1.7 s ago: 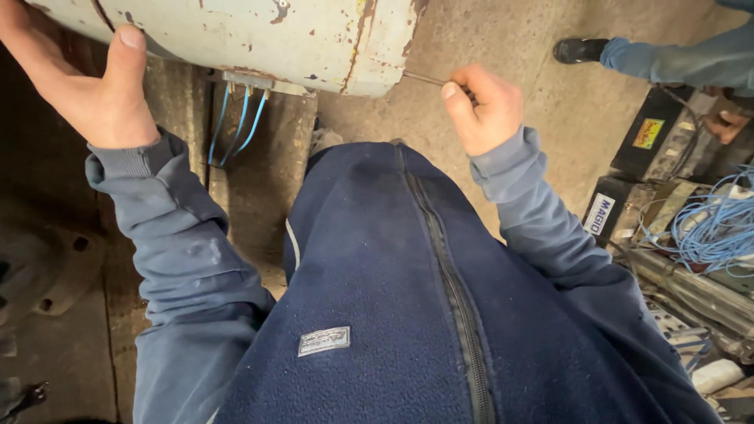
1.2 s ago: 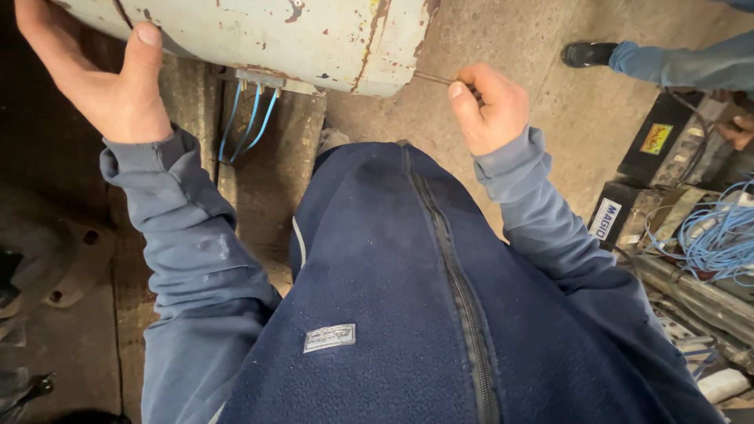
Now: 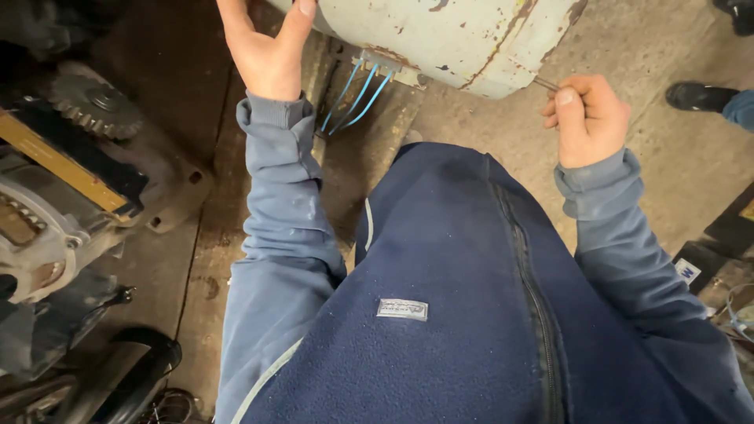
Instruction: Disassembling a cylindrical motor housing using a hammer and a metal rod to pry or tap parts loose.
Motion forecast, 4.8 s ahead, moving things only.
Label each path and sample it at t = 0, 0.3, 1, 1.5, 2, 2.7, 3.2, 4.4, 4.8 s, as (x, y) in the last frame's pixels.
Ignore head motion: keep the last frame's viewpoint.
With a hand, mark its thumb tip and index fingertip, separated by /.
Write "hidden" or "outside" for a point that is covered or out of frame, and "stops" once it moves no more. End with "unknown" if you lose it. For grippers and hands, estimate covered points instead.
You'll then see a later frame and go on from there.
left hand: (310, 3)/outside (310, 5)/outside (310, 11)/outside (309, 12)/outside (307, 16)/outside (311, 9)/outside (315, 9)/outside outside outside
right hand: (566, 91)/(557, 97) (568, 88)/(560, 97) (573, 95)/(566, 101) (550, 85)/(542, 91) (534, 87)/(539, 84) (537, 100)/(548, 83) (545, 85)/(542, 85) (548, 94)/(550, 87) (530, 101)/(547, 108)

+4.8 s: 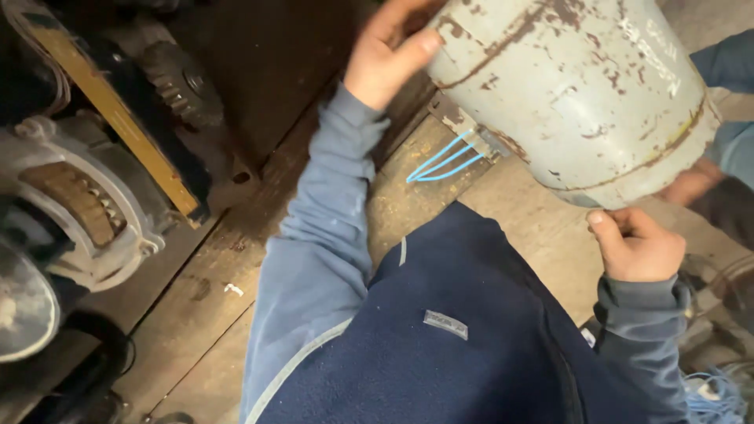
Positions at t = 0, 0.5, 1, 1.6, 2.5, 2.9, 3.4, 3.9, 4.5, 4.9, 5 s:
left hand: (437, 44)/(443, 3) (454, 51)/outside (435, 48)/(427, 9) (492, 60)/outside (441, 52)/(417, 41) (488, 52)/(429, 25) (421, 22)/(415, 2) (444, 44)/(427, 31) (445, 46)/(426, 27) stops
right hand: (594, 215)/(603, 223) (606, 209)/(614, 226) (583, 214)/(598, 225) (633, 165)/(630, 155) outside outside outside outside outside stops

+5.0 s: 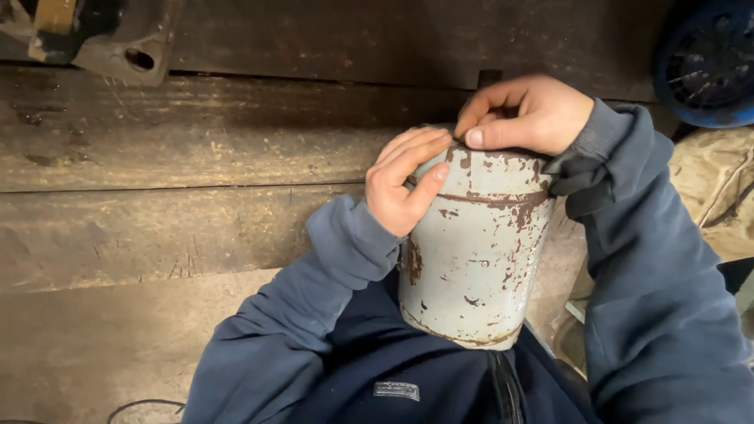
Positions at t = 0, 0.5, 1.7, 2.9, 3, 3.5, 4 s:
right hand: (472, 140)/(461, 136) (470, 144)/(457, 141) (463, 143)/(476, 139) (458, 141)/(474, 141) (457, 142)/(479, 140) (460, 138)/(466, 138) (460, 126)/(466, 136)

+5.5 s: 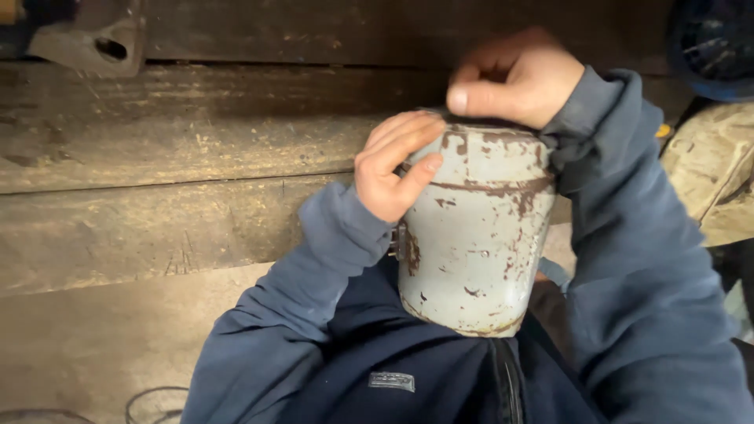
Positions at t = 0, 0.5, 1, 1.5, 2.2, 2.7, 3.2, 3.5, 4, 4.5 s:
right hand: (459, 105)/(470, 104) (570, 332)/(570, 327) (429, 347)/(436, 347) (438, 340)/(436, 339) (426, 334)/(423, 334) (423, 333)/(437, 339) (436, 344)/(450, 347) (430, 336)/(446, 342) (433, 337)/(437, 334) (425, 330)/(433, 331)

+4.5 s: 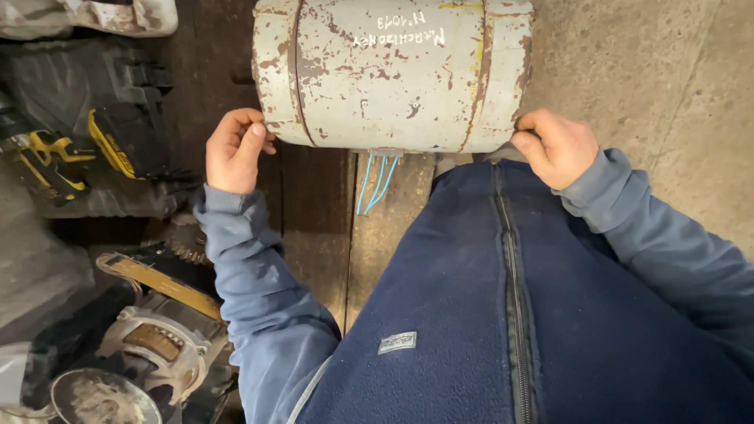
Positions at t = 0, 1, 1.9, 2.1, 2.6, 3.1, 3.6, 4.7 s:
left hand: (258, 124)/(263, 119) (261, 134)/(256, 125) (271, 118)/(277, 121) (270, 115)/(276, 128) (269, 128)/(273, 122) (274, 121)/(266, 110) (290, 105)/(289, 98) (298, 92)/(291, 90)
right hand: (515, 138)/(523, 127) (513, 141)/(522, 126) (524, 137)/(535, 133) (526, 136)/(537, 132) (534, 133)/(551, 132) (540, 126)/(548, 121) (535, 121)/(541, 113) (538, 121)/(537, 109)

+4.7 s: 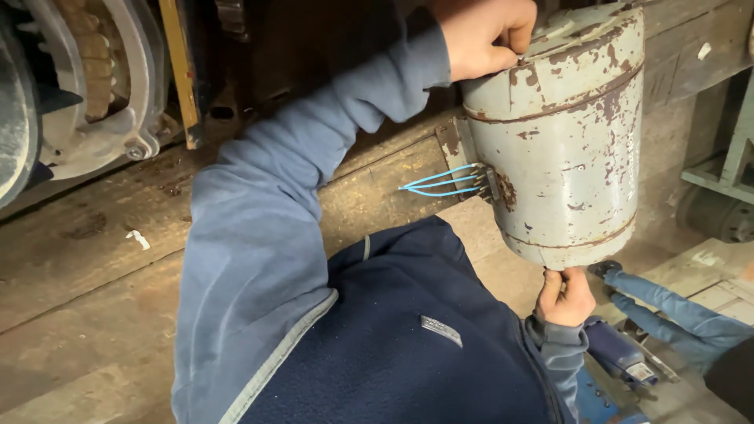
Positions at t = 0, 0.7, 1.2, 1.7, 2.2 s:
right hand: (553, 268)/(559, 261) (551, 267)/(557, 262) (550, 266)/(555, 261) (553, 266)/(551, 262) (566, 265)/(548, 282)

